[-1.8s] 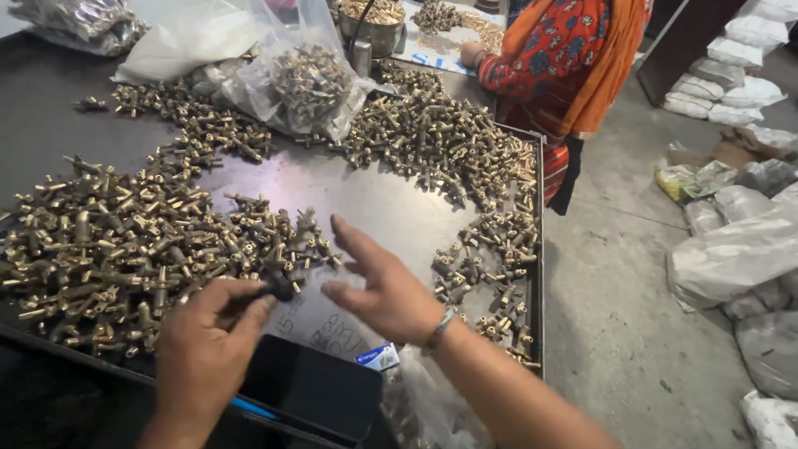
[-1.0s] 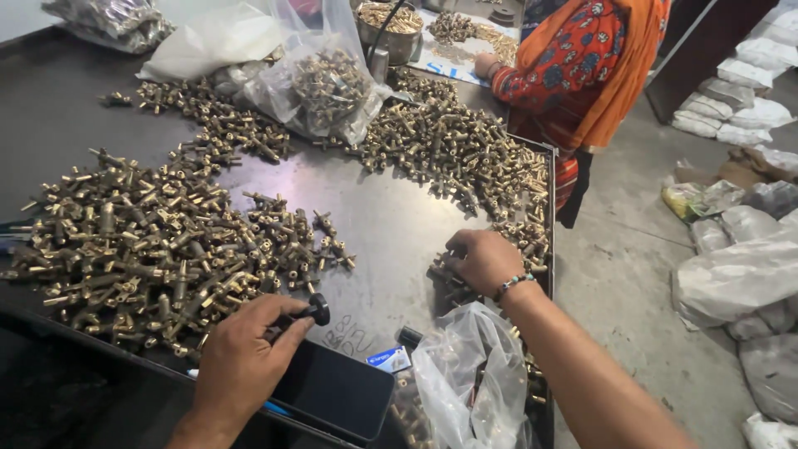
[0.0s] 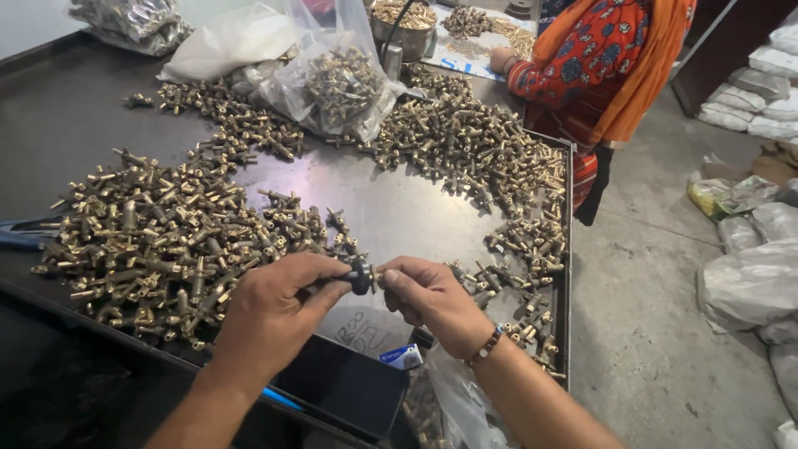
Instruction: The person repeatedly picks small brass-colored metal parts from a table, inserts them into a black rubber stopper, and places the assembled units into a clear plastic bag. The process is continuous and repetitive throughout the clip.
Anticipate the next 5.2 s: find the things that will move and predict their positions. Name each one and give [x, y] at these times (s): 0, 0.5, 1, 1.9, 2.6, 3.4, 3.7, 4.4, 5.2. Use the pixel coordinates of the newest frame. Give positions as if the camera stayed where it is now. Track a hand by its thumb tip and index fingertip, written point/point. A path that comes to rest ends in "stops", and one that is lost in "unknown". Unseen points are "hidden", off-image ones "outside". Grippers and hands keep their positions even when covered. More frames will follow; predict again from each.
black rubber stopper: [359, 276] [353, 281] [364, 290] [351, 293] [309, 284] [381, 289] [378, 305] [351, 288] [359, 311]
small brass valve part: [384, 279] [374, 279] [381, 293] [375, 293] hidden hidden hidden hidden hidden
small brass valve part: hidden hidden hidden hidden [449, 269] [409, 287] [399, 302] [420, 259] hidden
left hand: [345, 289]/[343, 269] [338, 286]/[342, 274] [349, 305]/[348, 287] [336, 307]/[335, 287] [299, 298]/[292, 283] [367, 303]/[367, 283] [361, 314]/[365, 304] [339, 303]/[333, 287] [345, 323]/[341, 306]
right hand: [392, 273]/[376, 283] [380, 286]/[374, 277] [385, 287]/[385, 305] [370, 297]/[364, 300] [452, 278]/[463, 265] [417, 285]/[408, 282] [406, 316]/[405, 299] [427, 254]/[417, 260] [514, 245]/[535, 213]

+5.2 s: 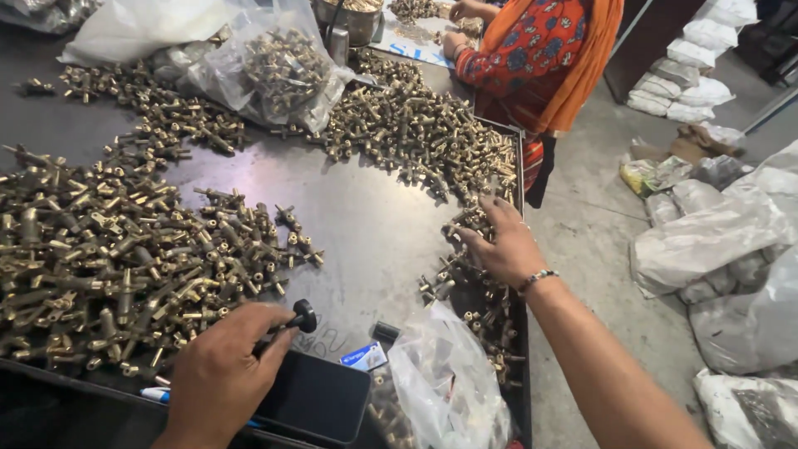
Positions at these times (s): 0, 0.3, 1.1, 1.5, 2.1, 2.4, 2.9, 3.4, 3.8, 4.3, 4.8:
black rubber stopper: [304, 317] [304, 317] [299, 314] [285, 299] [294, 303] [304, 311] [314, 302] [283, 298] [291, 301] [286, 292] [293, 292]
handful of brass valve parts: [474, 228] [452, 232] [420, 263] stops
small brass valve part: hidden hidden [344, 264] [325, 287] [326, 297] [321, 305] [337, 300] hidden hidden hidden hidden
small brass valve part: hidden hidden hidden [371, 231] [371, 231] [371, 231] [371, 231] [364, 229] [359, 227] [341, 242] [323, 285]
left hand: [289, 332]/[283, 314] [288, 337]/[285, 313] [287, 331]/[280, 314] [275, 313]/[266, 296] [282, 319]/[277, 299] [287, 317]/[290, 310] [297, 319]/[295, 301] [273, 313]/[264, 298] [281, 317]/[273, 302] [278, 308]/[268, 289] [280, 309]/[274, 289]
right hand: [464, 233]/[482, 199] [430, 239]/[448, 212] [347, 282]/[359, 258] [337, 285]/[326, 278] [334, 303]/[326, 288] [328, 311]/[320, 300] [346, 290]/[337, 288] [333, 223]/[344, 195] [362, 240]/[374, 227] [347, 244]/[347, 230] [332, 271]/[322, 281]

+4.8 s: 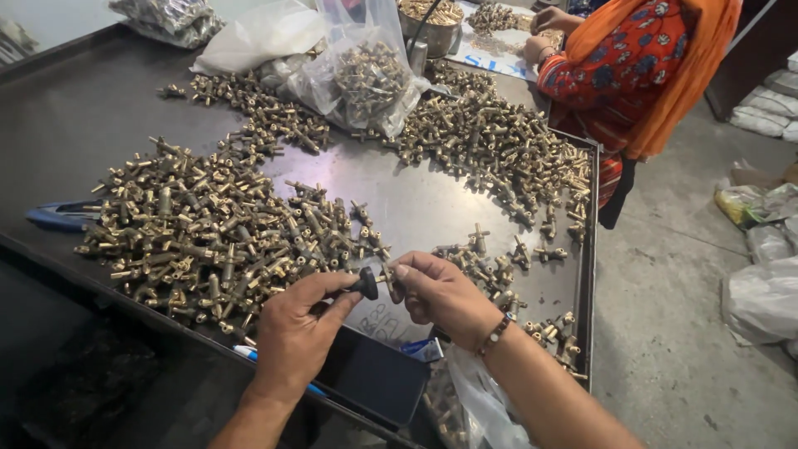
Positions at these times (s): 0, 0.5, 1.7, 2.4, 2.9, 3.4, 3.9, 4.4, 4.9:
black rubber stopper: [367, 283] [368, 284] [366, 295] [371, 292] [380, 300] [374, 295] [358, 283] stops
small brass valve part: hidden hidden [487, 242] [423, 256] [400, 297] [392, 295] [409, 265] hidden hidden
small brass valve part: hidden hidden hidden [429, 237] [429, 237] [429, 237] [429, 237] [429, 237] [407, 242]
left hand: [355, 297]/[351, 278] [355, 291]/[355, 280] [355, 310]/[348, 293] [360, 306]/[353, 291] [366, 315]/[365, 294] [365, 309]/[366, 291] [349, 295]/[341, 282] stops
right hand: [401, 268]/[391, 276] [390, 284]/[381, 282] [484, 253]/[498, 243] [426, 261]/[417, 260] [404, 302]/[394, 301] [394, 298]/[398, 297] [417, 254]/[414, 278] [436, 237]/[415, 219] [413, 237]/[414, 237]

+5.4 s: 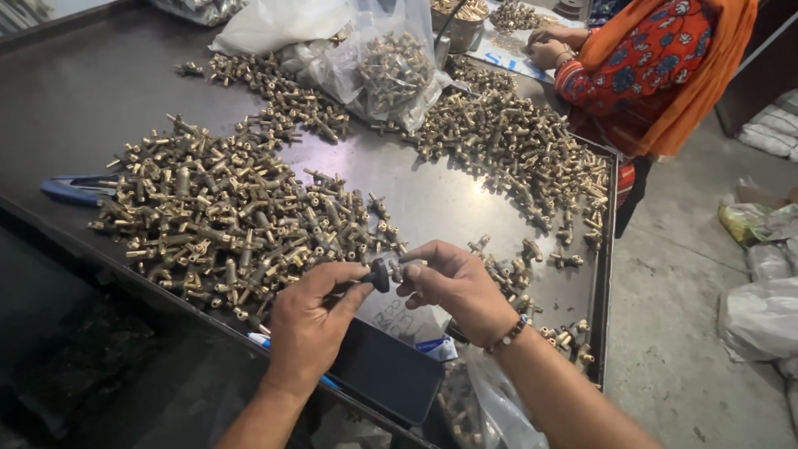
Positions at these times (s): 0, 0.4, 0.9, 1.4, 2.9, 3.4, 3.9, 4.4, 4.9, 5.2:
black rubber stopper: [379, 274] [384, 283] [385, 285] [376, 276] [379, 273] [374, 278] [391, 286] [374, 275] [383, 281] [383, 279]
small brass valve part: [401, 269] [405, 282] [402, 286] hidden hidden hidden hidden hidden hidden hidden
small brass valve part: hidden hidden hidden hidden [406, 268] [395, 279] [411, 286] hidden hidden hidden
small brass valve part: hidden hidden hidden hidden hidden hidden hidden hidden [483, 247] [448, 237]
left hand: [368, 286]/[363, 271] [371, 294]/[369, 279] [373, 299]/[373, 282] [364, 288]/[357, 275] [367, 287]/[362, 270] [362, 287]/[366, 277] [378, 299]/[374, 283] [365, 288]/[356, 276] [373, 294]/[364, 282] [372, 293]/[364, 278]
right hand: [416, 268]/[405, 261] [409, 288]/[401, 272] [410, 277]/[404, 280] [407, 196]/[411, 138] [420, 260]/[413, 266] [402, 284]/[394, 271] [417, 279]/[417, 293] [419, 191]/[421, 147] [489, 252]/[483, 244] [462, 237]/[456, 229]

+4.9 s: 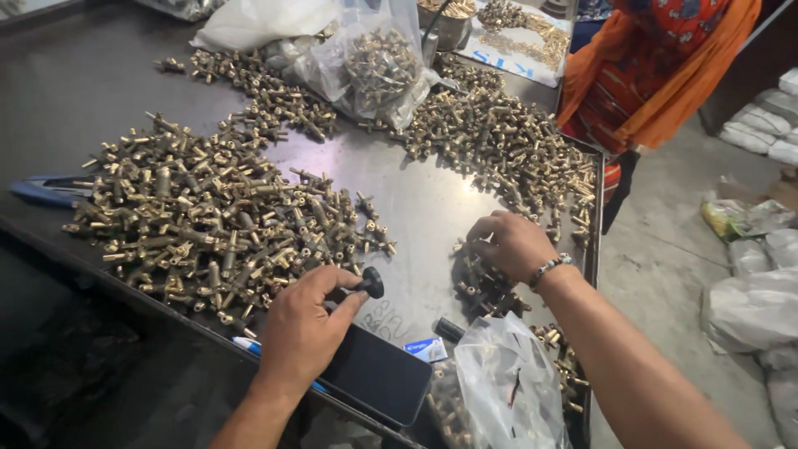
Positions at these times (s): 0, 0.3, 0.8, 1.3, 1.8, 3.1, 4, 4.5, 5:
black rubber stopper: [372, 282] [371, 280] [372, 280] [373, 286] [363, 280] [376, 285] [373, 282] [373, 293] [394, 301]
small brass valve part: [471, 246] [436, 237] [399, 283] [392, 285] [412, 273] hidden hidden hidden hidden
small brass valve part: hidden hidden hidden hidden hidden [445, 270] [397, 292] [392, 294] [412, 302]
left hand: [361, 295]/[352, 284] [360, 295]/[352, 279] [360, 294]/[354, 276] [360, 298]/[362, 284] [351, 295]/[345, 279] [365, 297]/[358, 282] [360, 293]/[356, 277] [358, 296]/[365, 285] [380, 316]/[379, 293]
right hand: [477, 251]/[471, 243] [450, 237]/[444, 229] [411, 271]/[402, 277] [396, 291]/[390, 281] [417, 263]/[412, 290] [451, 284]/[451, 270] [402, 300]/[398, 292] [397, 306]/[394, 291] [412, 292]/[418, 316]

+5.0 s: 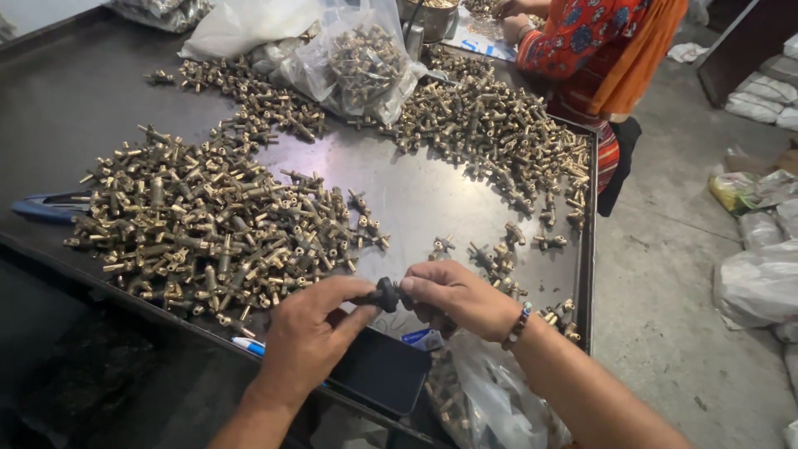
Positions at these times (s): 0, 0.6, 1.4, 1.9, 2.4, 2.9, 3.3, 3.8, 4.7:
black rubber stopper: [387, 294] [365, 280] [363, 274] [366, 288] [352, 271] [368, 288] [370, 290] [364, 283] [370, 287]
small brass valve part: [407, 294] [407, 169] hidden hidden hidden hidden hidden hidden hidden
small brass valve part: [441, 247] [441, 247] [393, 269] [384, 285] [405, 245] hidden hidden hidden hidden
small brass valve part: hidden hidden hidden hidden hidden hidden [474, 251] [409, 255] [394, 283]
left hand: [373, 310]/[372, 288] [354, 293]/[344, 277] [352, 287]/[348, 276] [351, 295]/[358, 281] [342, 286]/[334, 273] [357, 300]/[352, 285] [359, 302]/[353, 285] [353, 298]/[346, 283] [360, 301]/[354, 283]
right hand: [406, 285]/[413, 309] [400, 191]/[398, 155] [399, 268]/[395, 262] [389, 296]/[386, 280] [406, 236]/[402, 240] [485, 221]/[490, 205] [474, 256]/[479, 251] [418, 260]/[412, 243] [407, 267]/[393, 281]

